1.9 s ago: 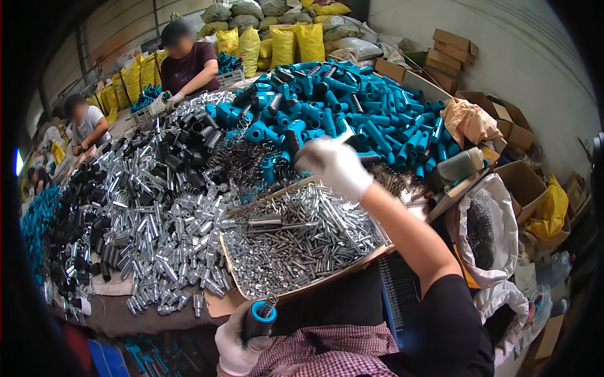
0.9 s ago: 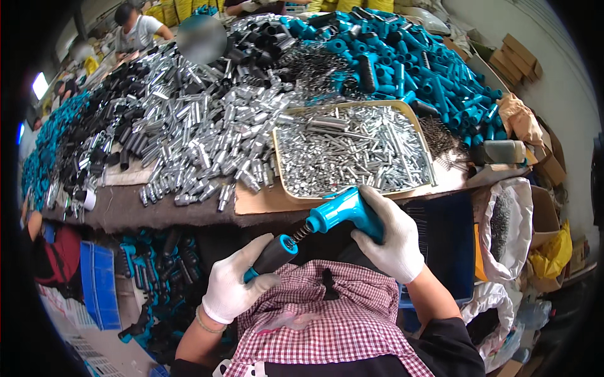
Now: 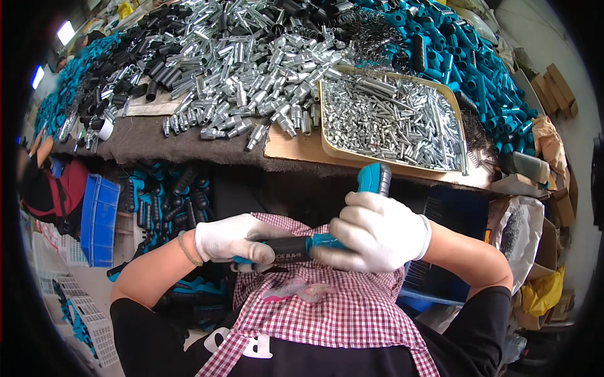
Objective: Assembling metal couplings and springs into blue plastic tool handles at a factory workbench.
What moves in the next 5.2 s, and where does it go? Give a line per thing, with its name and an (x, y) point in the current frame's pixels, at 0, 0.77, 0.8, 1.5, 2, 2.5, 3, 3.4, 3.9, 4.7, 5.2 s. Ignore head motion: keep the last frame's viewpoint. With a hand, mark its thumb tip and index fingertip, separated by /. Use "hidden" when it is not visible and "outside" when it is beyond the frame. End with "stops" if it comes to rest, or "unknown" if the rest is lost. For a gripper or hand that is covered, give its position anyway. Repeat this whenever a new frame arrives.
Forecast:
black and blue barrel with spring and metal tube: (281, 250) (256, 216) (263, 242) (247, 207) (264, 225) (261, 191) (306, 193) (314, 200) (316, 214) (322, 228) (324, 237)
blue plastic pistol-grip handle: (363, 209) (333, 199) (350, 221) (298, 169) (334, 214) (333, 230) (340, 242) (364, 225) (393, 232) (395, 233) (398, 226)
silver metal coupling: hidden hidden hidden hidden hidden hidden hidden (263, 78) (261, 186) (265, 201) (279, 227)
left hand: (277, 260)/(294, 248) (251, 234)/(249, 209) (254, 250)/(257, 228) (262, 229)/(263, 214) (271, 234)/(273, 219) (265, 183)/(270, 172) (268, 87)/(266, 74) (268, 92)/(267, 77) (274, 186)/(260, 180) (282, 225)/(273, 195) (286, 236)/(283, 214)
right hand: (343, 251)/(320, 243) (369, 200)/(341, 181) (369, 197)/(341, 179) (351, 218)/(328, 192) (364, 188)/(344, 177) (334, 202)/(307, 239) (298, 210)/(291, 194) (301, 206)/(295, 182) (297, 220)/(301, 188) (304, 241)/(301, 215) (310, 248)/(304, 228)

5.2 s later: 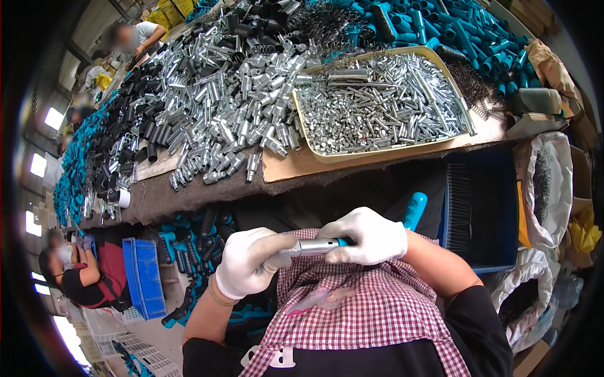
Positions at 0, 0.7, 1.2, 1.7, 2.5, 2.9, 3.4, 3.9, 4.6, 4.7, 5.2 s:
black and blue barrel with spring and metal tube: (342, 244) (339, 228) (339, 230) (341, 240) (337, 237) (341, 233) (339, 222) (330, 219) (326, 218) (329, 222) (337, 233)
blue plastic pistol-grip handle: (413, 213) (428, 214) (417, 206) (406, 213) (404, 217) (415, 210) (420, 218) (410, 215) (404, 211) (410, 210) (414, 216)
silver metal coupling: (289, 249) (286, 231) (283, 229) (288, 246) (287, 233) (292, 236) (196, 157) hidden hidden hidden hidden
silver metal coupling: hidden hidden hidden hidden hidden hidden hidden hidden (276, 215) (278, 223) (292, 233)
left hand: (296, 256)/(290, 235) (292, 224)/(294, 228) (299, 240)/(288, 215) (299, 254)/(292, 235) (295, 246)/(297, 224) (297, 240)/(295, 225) (202, 155)/(199, 147) (247, 116)/(242, 109) (274, 213)/(281, 208) (281, 218)/(281, 214) (300, 246)/(292, 232)
right hand: (328, 259)/(321, 239) (324, 241)/(330, 227) (321, 248)/(323, 221) (324, 262)/(320, 239) (325, 252)/(328, 251) (323, 252)/(322, 233) (324, 232)/(327, 215) (312, 230)/(312, 209) (310, 230)/(311, 211) (312, 234)/(315, 214) (320, 248)/(321, 228)

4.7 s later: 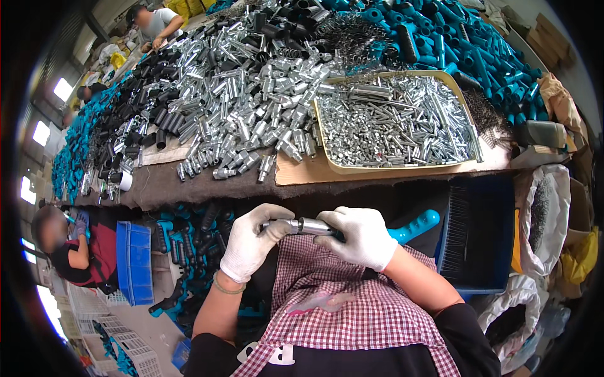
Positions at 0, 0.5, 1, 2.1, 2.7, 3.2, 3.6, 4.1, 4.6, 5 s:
black and blue barrel with spring and metal tube: (336, 231) (343, 242) (343, 243) (349, 226) (345, 225) (344, 220) (342, 229) (346, 239) (349, 249) (347, 235)
blue plastic pistol-grip handle: (415, 227) (418, 233) (421, 233) (426, 242) (419, 240) (416, 236) (422, 237) (420, 238) (410, 233) (429, 233)
silver metal coupling: (287, 226) (301, 237) hidden (212, 141) hidden hidden hidden hidden hidden hidden
silver metal coupling: hidden hidden hidden hidden hidden (290, 191) (293, 214) (294, 224) (303, 243) (297, 224)
left hand: (292, 221)/(290, 217) (307, 251)/(301, 237) (305, 252)/(305, 223) (217, 142)/(214, 134) (292, 159)/(297, 150) (288, 190)/(286, 184) (309, 221)/(296, 206) (307, 239)/(299, 218) (313, 247)/(309, 234) (305, 221)/(304, 219)
right hand: (319, 240)/(323, 221) (325, 255)/(327, 235) (324, 258)/(325, 238) (331, 232)/(337, 216) (327, 234)/(328, 216) (322, 228)/(326, 211) (323, 237)/(330, 218) (325, 251)/(327, 228) (333, 265)/(326, 249) (329, 245)/(336, 229)

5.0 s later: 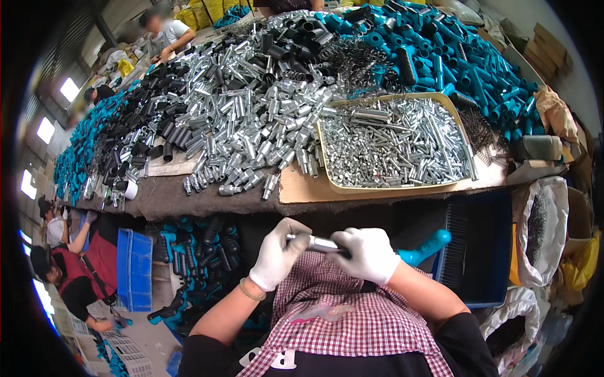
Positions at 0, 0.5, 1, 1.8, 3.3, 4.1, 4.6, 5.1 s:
black and blue barrel with spring and metal tube: (346, 251) (350, 239) (354, 241) (344, 240) (348, 272) (344, 252) (345, 252) (356, 259)
blue plastic pistol-grip handle: (425, 249) (430, 244) (418, 253) (409, 249) (421, 259) (426, 246) (422, 249) (444, 250)
silver metal coupling: (299, 239) (302, 229) (252, 135) hidden hidden hidden hidden hidden
silver metal coupling: hidden hidden hidden (297, 216) (298, 265) (300, 243) (300, 241) hidden
left hand: (307, 237)/(306, 235) (310, 223)/(310, 223) (255, 135)/(253, 130) (291, 206)/(290, 202) (314, 271)/(304, 258) (313, 243)/(307, 238) (311, 238)/(308, 240) (326, 261)/(321, 255)
right hand: (329, 261)/(336, 246) (336, 250)/(339, 232) (334, 248)/(338, 230) (322, 245)/(327, 232) (325, 288)/(330, 270) (329, 263)/(335, 251) (326, 264)/(335, 252) (345, 269)/(357, 266)

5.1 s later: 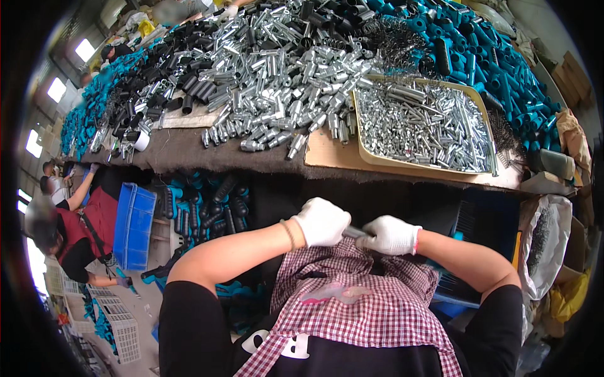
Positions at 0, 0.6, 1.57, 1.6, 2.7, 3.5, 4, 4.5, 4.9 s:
black and blue barrel with spring and metal tube: (368, 236) (378, 232) (369, 216) (369, 215) (362, 216) (368, 225) (369, 244) hidden hidden
blue plastic pistol-grip handle: (455, 239) (453, 212) (387, 257) (388, 257) (434, 228) (436, 227) (423, 236) (386, 220) (398, 209)
silver metal coupling: hidden hidden hidden hidden (317, 184) (326, 203) (333, 235) hidden hidden
left hand: (337, 233)/(333, 227) (349, 250)/(328, 248) (308, 134)/(308, 124) (307, 127)/(308, 117) (332, 185)/(320, 183) (336, 223)/(329, 199) (341, 249)/(340, 224) (349, 201)/(354, 222) (352, 190)/(360, 195)
right hand: (357, 244)/(368, 244) (370, 235)/(372, 229) (369, 197)/(352, 194) (368, 199)/(351, 193) (348, 220)/(353, 193) (351, 234)/(352, 213) (361, 253)/(351, 250) (331, 241)/(329, 231) (336, 224)/(337, 217)

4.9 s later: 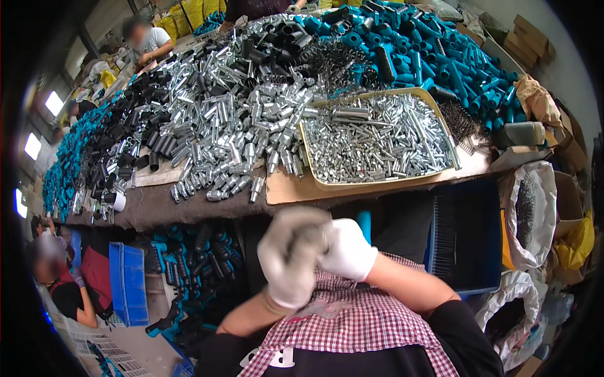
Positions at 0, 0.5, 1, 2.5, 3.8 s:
blue plastic pistol-grip handle: (364, 227) (366, 237) (367, 245) hidden (364, 266)
left hand: (304, 227)/(316, 228) (310, 299)/(314, 291) (205, 190)/(222, 192) (265, 197)/(263, 193) (309, 287)/(310, 271)
right hand: (308, 254)/(307, 247) (327, 318)/(317, 315) (318, 242)/(314, 246) (310, 206)/(301, 188) (308, 302)/(314, 290)

